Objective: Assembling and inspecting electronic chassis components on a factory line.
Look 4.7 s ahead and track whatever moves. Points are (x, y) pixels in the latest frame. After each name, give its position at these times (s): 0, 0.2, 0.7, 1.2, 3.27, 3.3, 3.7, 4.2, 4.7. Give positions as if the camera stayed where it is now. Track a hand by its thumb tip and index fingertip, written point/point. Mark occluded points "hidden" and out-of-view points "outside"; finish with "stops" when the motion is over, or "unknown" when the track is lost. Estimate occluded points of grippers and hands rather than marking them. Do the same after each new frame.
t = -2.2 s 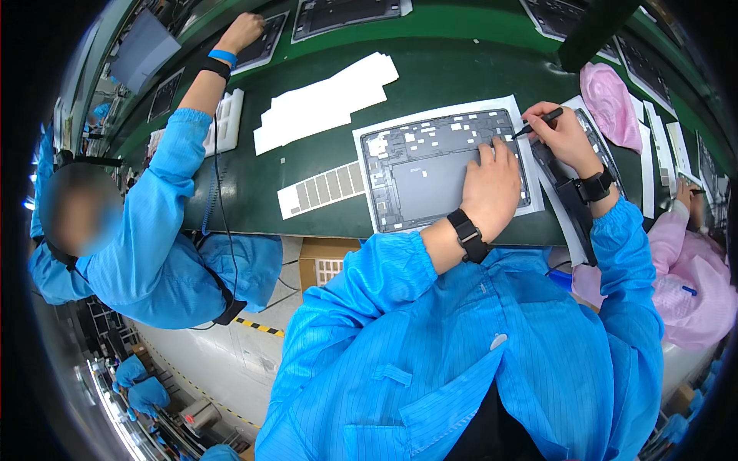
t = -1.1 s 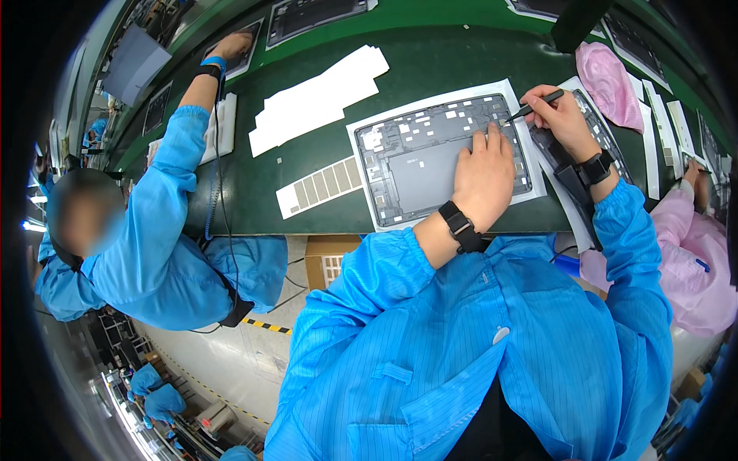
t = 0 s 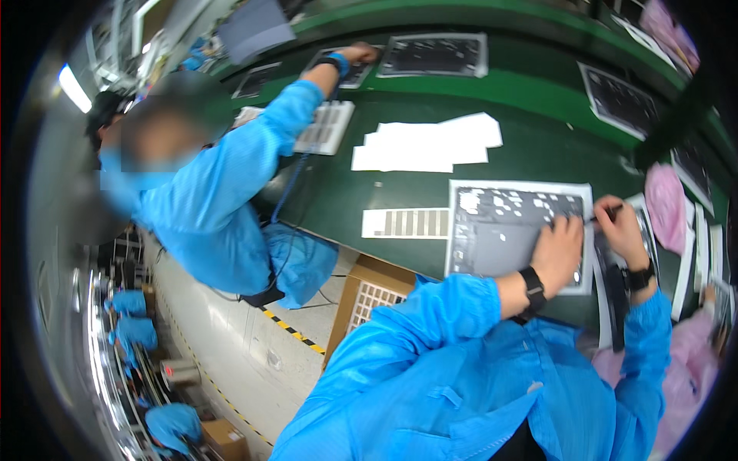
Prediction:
gray tablet chassis on white liner: (519, 235) (515, 231) (519, 234) (517, 231) (474, 65) stops
gray tablet chassis on white liner: (432, 55) (432, 55) (432, 55) (432, 55) (384, 63) (389, 63) (366, 33) (519, 139) (526, 230)
left hand: (574, 255)/(573, 226) (579, 255)/(569, 228) (445, 243)/(429, 251) (453, 238)/(443, 240) (342, 74)/(338, 78) (343, 74)/(340, 77) (330, 13)/(325, 18) (403, 148)/(411, 137) (464, 242)/(455, 237)
right hand: (597, 209)/(597, 212) (591, 206)/(591, 210) (592, 245)/(598, 250) (582, 257)/(588, 257) (551, 85)/(559, 88) (553, 84)/(561, 88) (513, 95)/(517, 108) (641, 192)/(597, 178) (591, 249)/(600, 258)

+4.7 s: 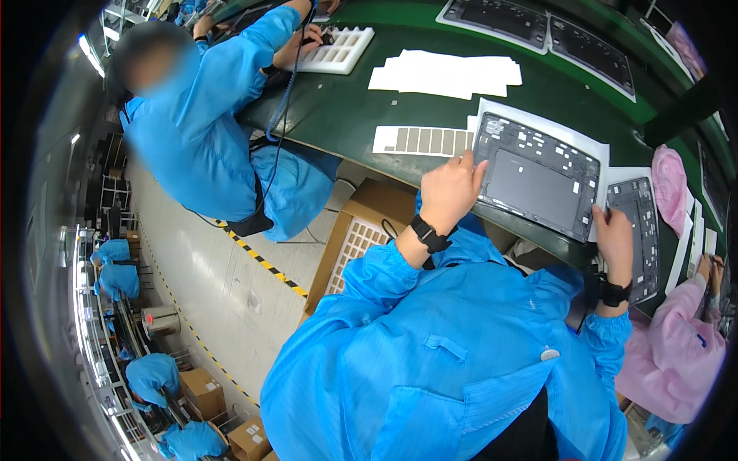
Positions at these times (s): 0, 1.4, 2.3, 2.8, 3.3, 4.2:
black tweezers: hidden (424, 133) (511, 116) (512, 169) (510, 169) (413, 132)
left hand: (477, 169)/(467, 165) (451, 181)/(441, 156) (445, 176)/(438, 151) (466, 173)/(462, 175) (470, 174)/(463, 174) (453, 179)/(448, 161)
right hand: (598, 206)/(604, 220) (413, 128)/(420, 136) (504, 104)/(497, 105) (501, 161)/(500, 162) (498, 163)/(497, 164) (399, 129)/(412, 136)

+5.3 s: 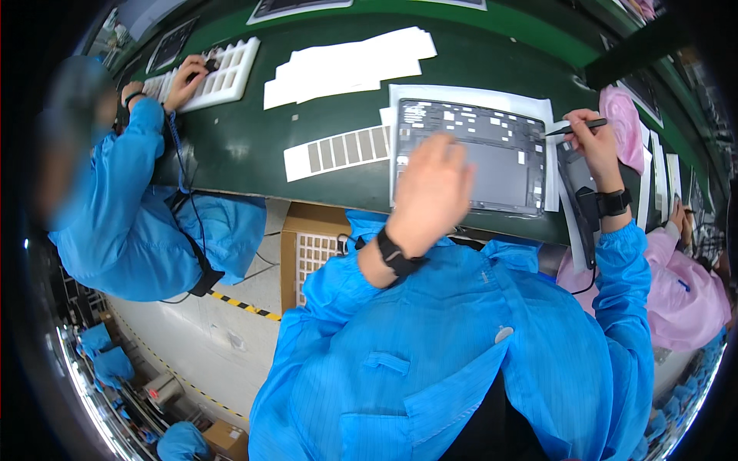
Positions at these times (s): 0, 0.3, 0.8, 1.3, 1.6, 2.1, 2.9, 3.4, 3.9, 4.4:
black tweezers: (575, 127) (563, 137) (560, 131) (506, 64) (339, 118) (344, 120) (568, 123) (562, 177) (346, 113) (341, 122)
left hand: (467, 169)/(461, 153) (536, 193)/(536, 172) (539, 181)/(533, 153) (504, 190)/(498, 160) (366, 179)/(350, 153) (368, 179)/(352, 151) (396, 184)/(394, 167) (512, 228)/(519, 215) (380, 174)/(366, 148) (381, 176)/(366, 149)
right hand: (572, 118)/(566, 119) (555, 129)/(551, 131) (549, 128)/(547, 130) (502, 48)/(489, 56) (327, 116)/(333, 123) (334, 121)/(339, 126) (562, 113)/(552, 108) (560, 170)/(554, 170) (331, 111)/(338, 119) (328, 122)/(335, 127)

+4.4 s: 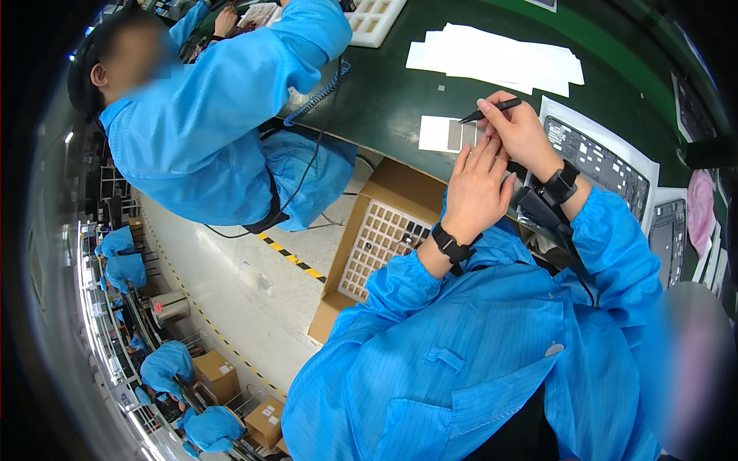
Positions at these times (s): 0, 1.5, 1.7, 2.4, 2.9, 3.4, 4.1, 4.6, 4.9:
black tweezers: (491, 111) (647, 243) (648, 244) (650, 242) hidden hidden hidden hidden hidden
gray tablet chassis on white liner: (590, 179) (590, 179) (590, 179) (590, 179) (603, 196) (638, 177) outside outside outside
left hand: (511, 177)/(506, 146) (603, 265)/(620, 249) (601, 263)/(618, 245) (608, 270)/(624, 238) (549, 175)/(535, 166) (561, 123)/(544, 121) outside outside outside
right hand: (482, 105)/(482, 113) (647, 236)/(641, 234) (644, 238)/(640, 235) (642, 233)/(639, 234) (644, 250)/(640, 259) (633, 229)/(634, 236) (601, 44)/(599, 46) (617, 54)/(622, 58) (570, 11)/(571, 23)

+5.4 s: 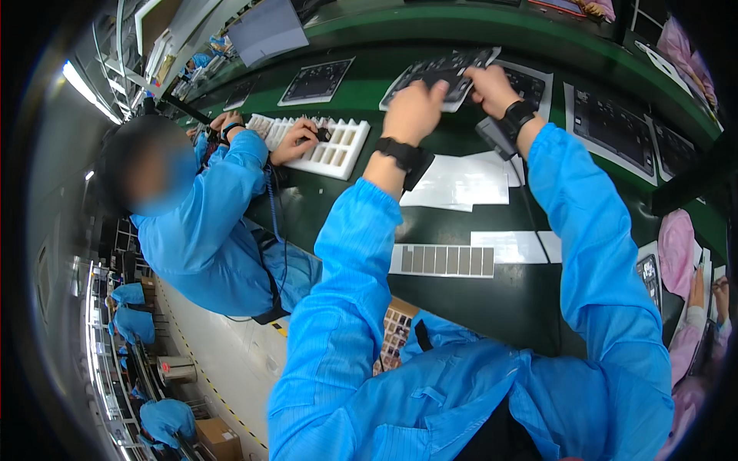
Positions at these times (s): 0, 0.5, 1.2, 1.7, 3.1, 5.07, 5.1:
black tweezers: hidden hidden hidden (437, 228) (502, 280) (438, 231) (438, 231)
gray tablet chassis on white liner: (442, 75) (531, 226) (521, 272) stops
left hand: (441, 83)/(425, 99) (437, 232)/(453, 210) (446, 285)/(434, 284) (447, 287)/(440, 259) (449, 287)/(448, 287) (435, 279)/(432, 256) (434, 279)/(432, 256)
right hand: (466, 69)/(466, 79) (625, 240)/(619, 228) (614, 258)/(614, 266) (423, 223)/(428, 228) (494, 271)/(492, 272) (424, 226)/(431, 236) (425, 226)/(433, 237)

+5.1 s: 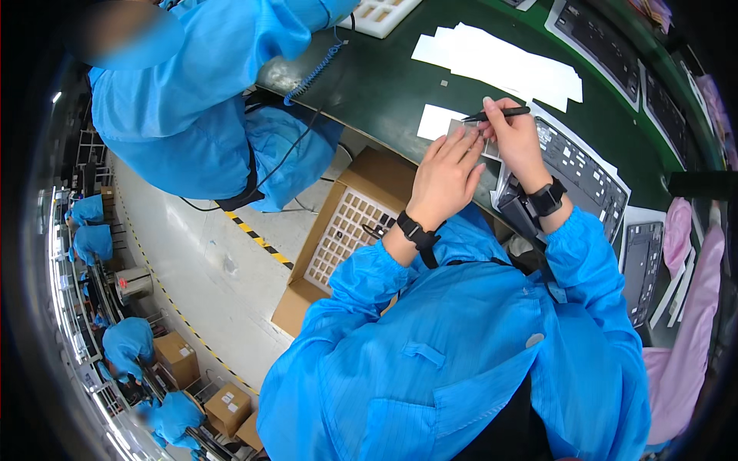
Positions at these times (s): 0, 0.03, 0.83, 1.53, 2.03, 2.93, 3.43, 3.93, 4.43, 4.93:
black tweezers: (497, 114) (496, 114) (498, 116) (641, 181) (623, 262) (621, 254) (656, 269) (490, 110) (488, 113) (653, 183)
left hand: (479, 167)/(482, 139) (478, 167)/(482, 139) (476, 169)/(480, 141) (470, 162)/(477, 135) (582, 267)/(595, 255) (579, 265)/(596, 252) (586, 270)/(593, 253) (489, 183)/(487, 156) (491, 182)/(492, 153) (512, 178)/(513, 163)
right hand: (485, 102)/(484, 118) (485, 103)/(484, 119) (487, 104)/(484, 116) (629, 165)/(622, 162) (622, 251)/(616, 249) (618, 243)/(613, 246) (664, 262)/(656, 259) (480, 105)/(477, 111) (480, 108)/(474, 110) (649, 170)/(641, 162)

